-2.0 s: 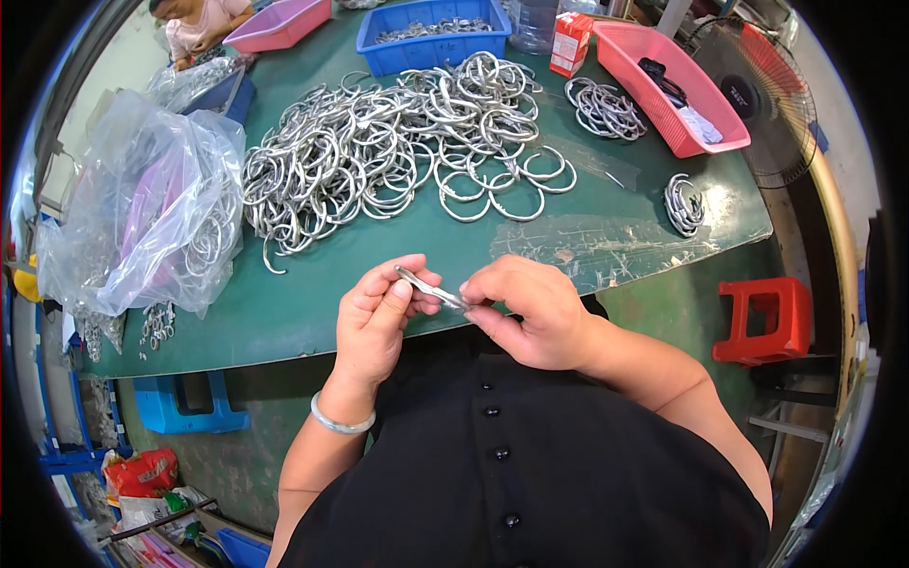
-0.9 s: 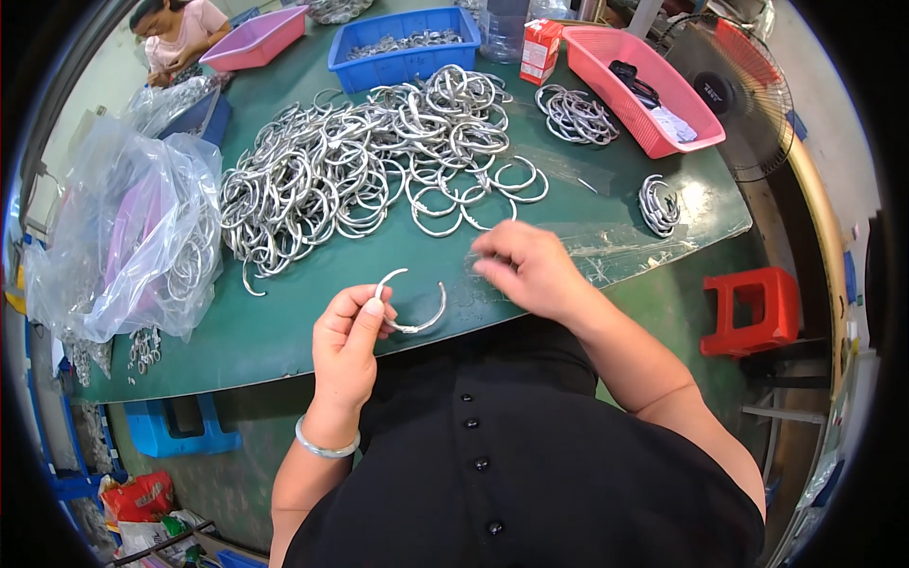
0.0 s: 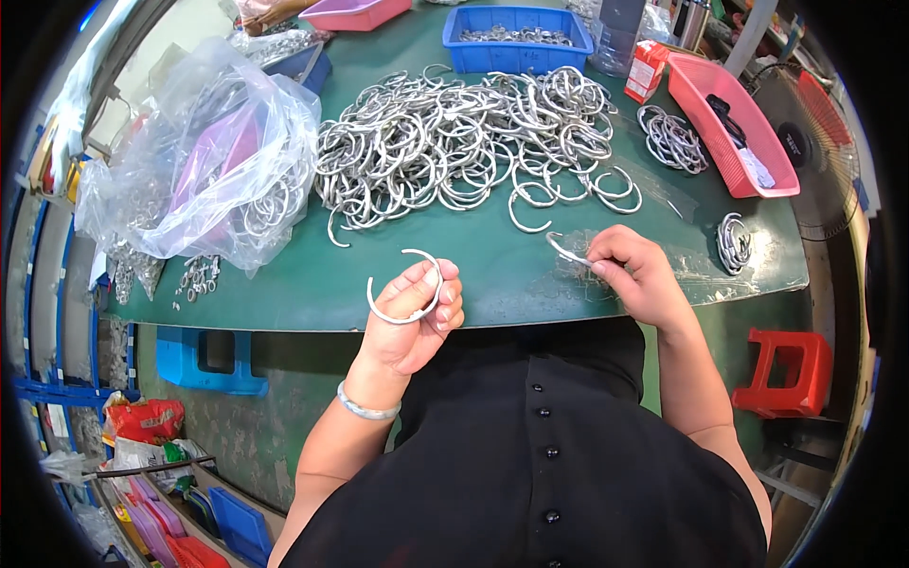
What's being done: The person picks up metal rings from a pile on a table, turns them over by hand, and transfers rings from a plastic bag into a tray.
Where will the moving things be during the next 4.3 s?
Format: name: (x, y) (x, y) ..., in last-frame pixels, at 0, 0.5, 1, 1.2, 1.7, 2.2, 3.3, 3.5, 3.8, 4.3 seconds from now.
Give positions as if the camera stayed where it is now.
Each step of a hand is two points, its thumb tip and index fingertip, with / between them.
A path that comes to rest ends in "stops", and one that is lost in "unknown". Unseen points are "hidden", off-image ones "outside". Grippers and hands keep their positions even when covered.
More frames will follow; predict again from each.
open hinged metal ring: (405, 287) (256, 235) hidden hidden hidden hidden hidden hidden hidden hidden
open hinged metal ring: (571, 251) (578, 243) (570, 248) (558, 244) (505, 264) (467, 297) (509, 273) (509, 275) stops
left hand: (435, 272)/(449, 270) (271, 198)/(293, 191) (196, 166)/(197, 161) (193, 159)/(192, 150) (475, 271)/(494, 269) (490, 272)/(513, 276) (455, 270)/(477, 270) unknown
right hand: (600, 267)/(597, 263) (604, 258)/(598, 255) (595, 260)/(588, 260) (586, 263)/(580, 263) (540, 290)/(542, 279) (539, 268)/(521, 250) (535, 250)/(527, 261) stops

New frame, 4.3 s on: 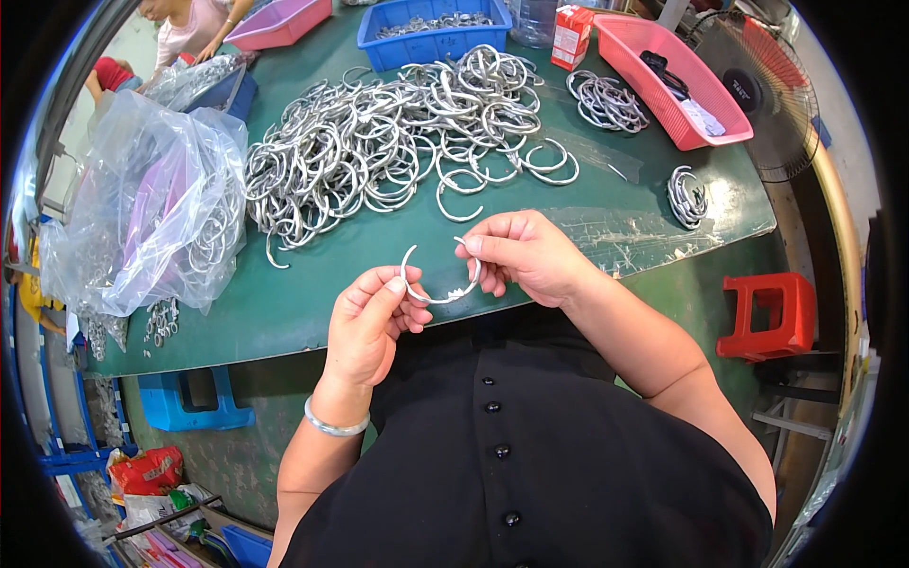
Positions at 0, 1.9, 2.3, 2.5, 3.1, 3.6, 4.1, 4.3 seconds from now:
open hinged metal ring: (440, 274) (452, 281) (469, 263) (479, 251) (469, 236) hidden hidden hidden
clear plastic bag: (146, 206) (146, 206) (146, 206) (146, 206) (148, 204) (163, 210) (185, 227) (190, 240)
left hand: (392, 275)/(413, 272) (410, 310)/(403, 276) (402, 296)/(407, 279) (283, 297)/(282, 283) (142, 272)/(130, 249) (234, 325)/(241, 315) (255, 340)/(256, 312) (250, 341)/(245, 313)
right hand: (470, 239)/(464, 252) (491, 268)/(477, 250) (494, 247)/(493, 250) (502, 231)/(503, 236) (494, 218)/(495, 225) (167, 248)/(163, 239) (199, 213)/(191, 211) (227, 217)/(192, 197)

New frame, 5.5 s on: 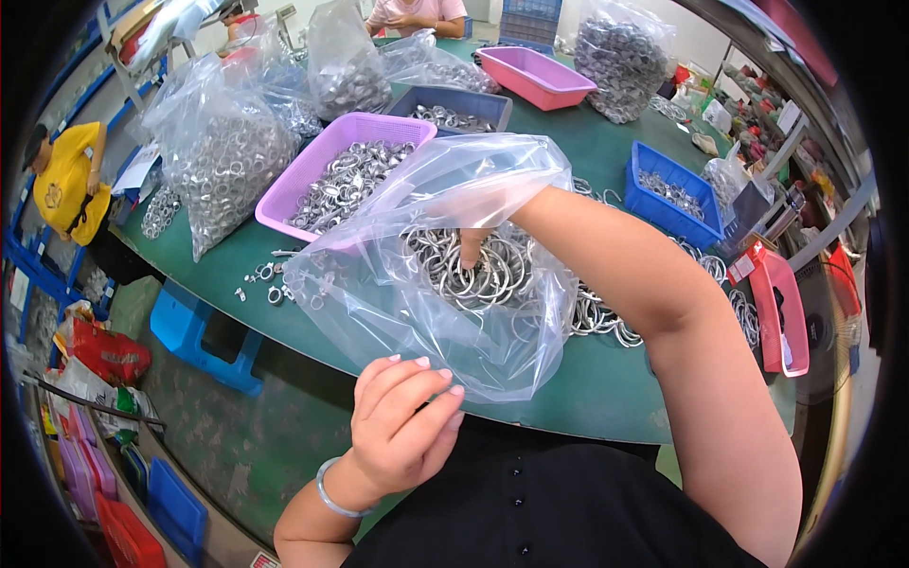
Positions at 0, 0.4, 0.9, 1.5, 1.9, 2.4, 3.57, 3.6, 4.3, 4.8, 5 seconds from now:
clear plastic bag: (443, 270) (434, 275) (434, 285) (416, 278) (417, 284) (418, 284) (436, 287) (440, 289) (427, 285) (426, 287) (415, 285)
tangled bunch of metal rings: (469, 261) (473, 267) (470, 274) (440, 269) (439, 280) (439, 285) (450, 288) (453, 289) (441, 288) (446, 287) (438, 284)
left hand: (450, 412)/(455, 395) (324, 402)/(280, 359) (392, 340)/(423, 322) (364, 344)/(389, 319) (363, 353)/(395, 336) (366, 357)/(398, 343) (370, 356)/(401, 342) (371, 356)/(403, 342) (369, 351)/(400, 333) stops
right hand: (480, 265)/(394, 216) (482, 279)/(412, 232) (465, 285)/(400, 230) (412, 368)/(391, 340) (433, 220)/(418, 208) (423, 208)/(401, 197) (448, 250)/(410, 223) (449, 250)/(411, 224) (434, 218)/(409, 184) (421, 209)/(413, 174) (404, 215)/(399, 182)

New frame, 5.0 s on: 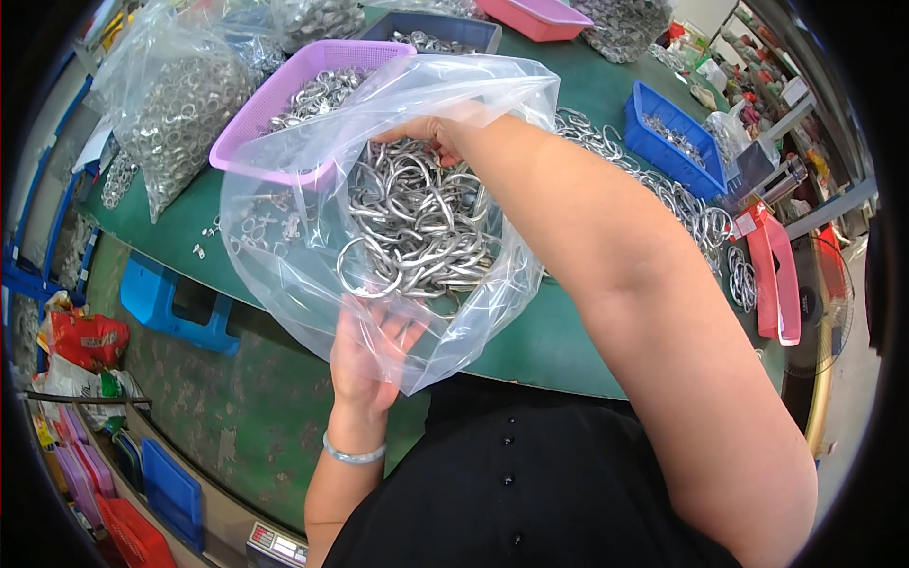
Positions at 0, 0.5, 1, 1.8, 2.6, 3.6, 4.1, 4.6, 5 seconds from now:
clear plastic bag: (395, 223) (400, 224) (397, 222) (386, 226) (395, 219) (408, 202) (404, 194) (404, 169) (389, 155)
tangled bunch of metal rings: (422, 222) (420, 225) (420, 224) (415, 227) (421, 220) (425, 198) (425, 188) (406, 164) (405, 155)
left hand: (349, 301)/(384, 280) (349, 299)/(385, 277) (349, 299)/(384, 274) (348, 299)/(380, 277) (341, 286)/(380, 268) (336, 257)/(384, 234) (336, 249)/(386, 222) (330, 236)/(376, 214) (316, 229)/(347, 212)
right hand: (381, 141)/(375, 105) (368, 166)/(360, 126) (373, 171)/(365, 129) (379, 171)/(361, 125) (388, 161)/(383, 125) (376, 131)/(376, 110) (393, 118)/(368, 97) (352, 78)/(351, 58) (386, 83)/(354, 56)

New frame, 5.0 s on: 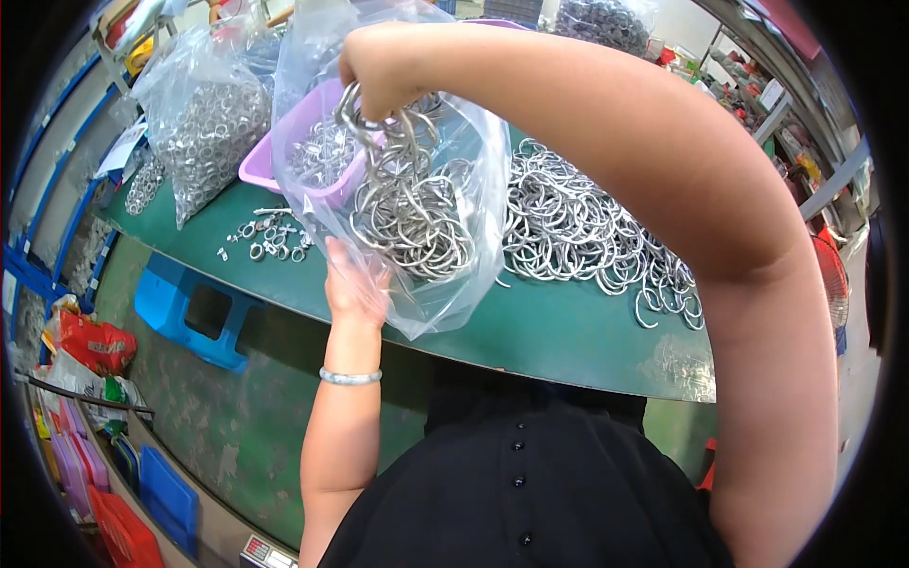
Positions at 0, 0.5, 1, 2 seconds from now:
clear plastic bag: (393, 173) (404, 177) (422, 168) (402, 189)
tangled bunch of metal rings: (405, 170) (417, 156) (420, 120) (424, 180)
left hand: (331, 234)/(358, 224) (406, 215)/(382, 179) (418, 200)/(358, 149) (372, 179)/(370, 186)
right hand: (391, 114)/(367, 93) (404, 99)/(377, 75) (367, 62)/(364, 47) (418, 123)/(403, 101)

